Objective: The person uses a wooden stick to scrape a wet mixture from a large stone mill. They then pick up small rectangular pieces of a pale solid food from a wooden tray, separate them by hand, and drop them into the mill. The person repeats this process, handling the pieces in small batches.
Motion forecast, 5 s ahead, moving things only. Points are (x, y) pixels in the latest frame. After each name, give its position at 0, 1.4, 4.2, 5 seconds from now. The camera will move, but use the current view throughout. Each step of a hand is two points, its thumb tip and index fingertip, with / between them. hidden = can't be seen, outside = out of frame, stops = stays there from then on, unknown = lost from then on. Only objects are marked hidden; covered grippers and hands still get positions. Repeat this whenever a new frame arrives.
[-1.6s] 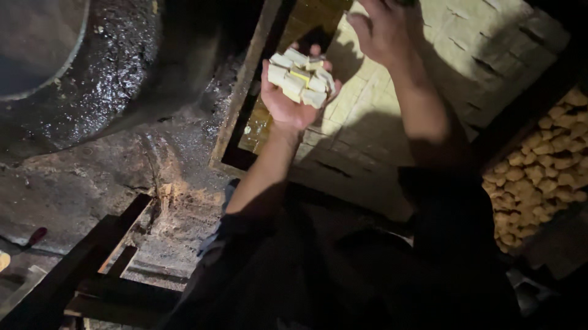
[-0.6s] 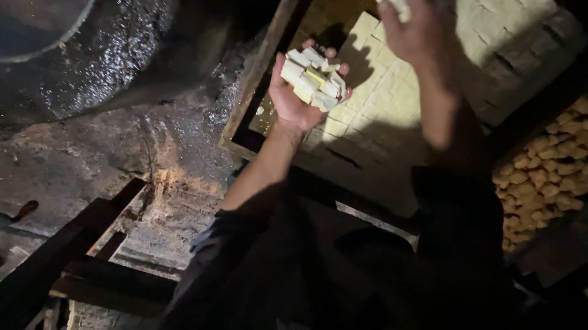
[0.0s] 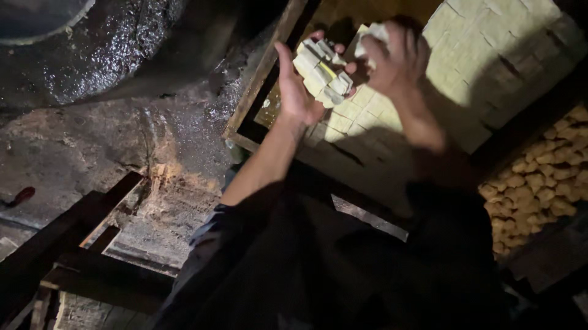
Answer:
left hand: (276, 44)/(324, 31) (286, 54)/(329, 45) (287, 95)/(264, 48) (255, 44)/(272, 30)
right hand: (359, 60)/(370, 40) (323, 92)/(327, 65) outside/(329, 7) (280, 40)/(284, 20)

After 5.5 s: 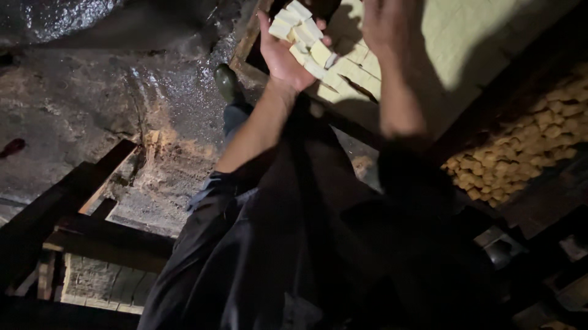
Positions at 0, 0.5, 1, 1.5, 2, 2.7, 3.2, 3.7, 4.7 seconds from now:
handful of pale tofu pieces: (303, 39) (309, 34) (309, 34) (314, 33) (317, 28) (293, 41) (306, 47) (299, 38) (306, 32)
left hand: (258, 16)/(305, 14) (264, 15)/(315, 8) (262, 9)/(303, 3) (276, 9)/(318, 0) (282, 14)/(312, 13) (255, 16)/(303, 11) (265, 14)/(319, 12) (259, 7)/outside (265, 3)/outside

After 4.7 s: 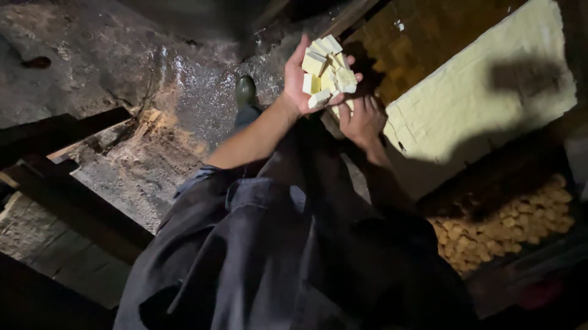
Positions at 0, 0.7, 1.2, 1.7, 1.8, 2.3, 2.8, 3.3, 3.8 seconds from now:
handful of pale tofu pieces: (328, 71) (307, 52) outside outside hidden hidden hidden hidden hidden
handful of pale tofu pieces: hidden (381, 87) (375, 38) (361, 20) (358, 18) outside outside outside hidden
left hand: (303, 34)/(339, 44) (276, 21)/(312, 22) outside outside outside outside outside outside outside
right hand: (340, 102)/(351, 93) (383, 70)/(379, 57) (398, 9)/(365, 13) (372, 8)/outside (358, 8)/outside (281, 9)/outside outside (376, 60)/(389, 41) (364, 127)/(371, 120)

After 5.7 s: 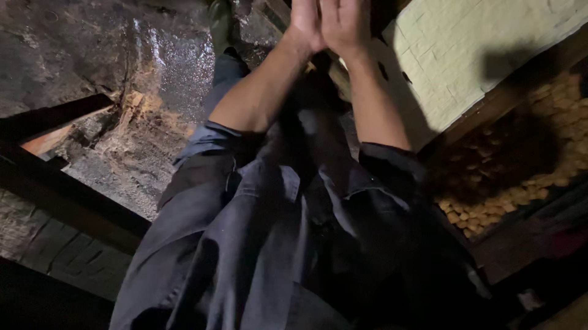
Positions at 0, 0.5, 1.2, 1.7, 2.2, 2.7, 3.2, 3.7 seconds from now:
handful of pale tofu pieces: hidden hidden (309, 3) (321, 4) (318, 7) (325, 8) outside outside
right hand: outside (332, 24)/(337, 29) (349, 69)/(334, 54) (338, 38)/(343, 2) (351, 78)/(332, 64) (355, 86)/(346, 74) (311, 5)/outside (395, 42)/(417, 30)

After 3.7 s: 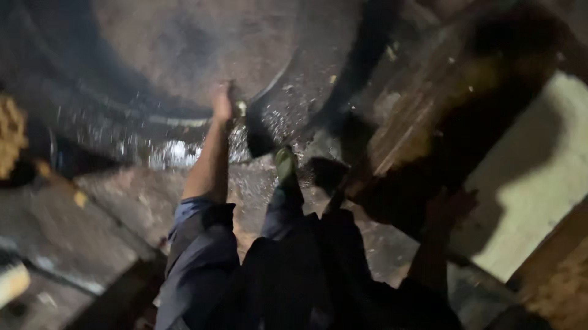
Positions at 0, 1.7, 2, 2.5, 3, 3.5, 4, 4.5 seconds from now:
handful of pale tofu pieces: hidden hidden hidden hidden hidden (523, 147) (503, 129) (485, 142)
left hand: (228, 79)/(236, 81) (477, 167)/(488, 138) (467, 171)/(477, 141) (493, 164)/(489, 140) (481, 154)/(472, 140) (507, 124)/(526, 135) (480, 113)/(505, 125) (472, 115)/(498, 128)
right hand: (428, 182)/(445, 170) (558, 160)/(579, 167) (548, 150)/(572, 156) (537, 144)/(563, 147) (561, 136)/(581, 135) (510, 154)/(553, 136) (524, 135)/(551, 126) (557, 134)/(569, 137)

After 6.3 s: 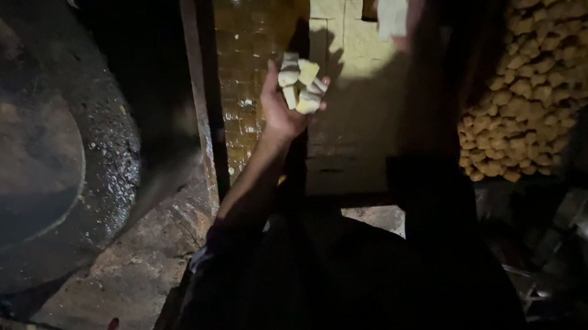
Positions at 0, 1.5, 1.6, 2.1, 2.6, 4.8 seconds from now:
handful of pale tofu pieces: (301, 83) (263, 106) (231, 119) (92, 171) hidden hidden
handful of pale tofu pieces: hidden (341, 116) (298, 113) (196, 148) (229, 153) hidden
left hand: (270, 63)/(306, 62) (229, 99)/(261, 76) (202, 124)/(221, 94) (66, 183)/(70, 152) (172, 161)/(165, 145) (321, 145)/(292, 104)
right hand: outside (359, 104)/(343, 84) (324, 100)/(305, 86) (201, 128)/(185, 119) (221, 149)/(219, 131) (302, 48)/(300, 21)

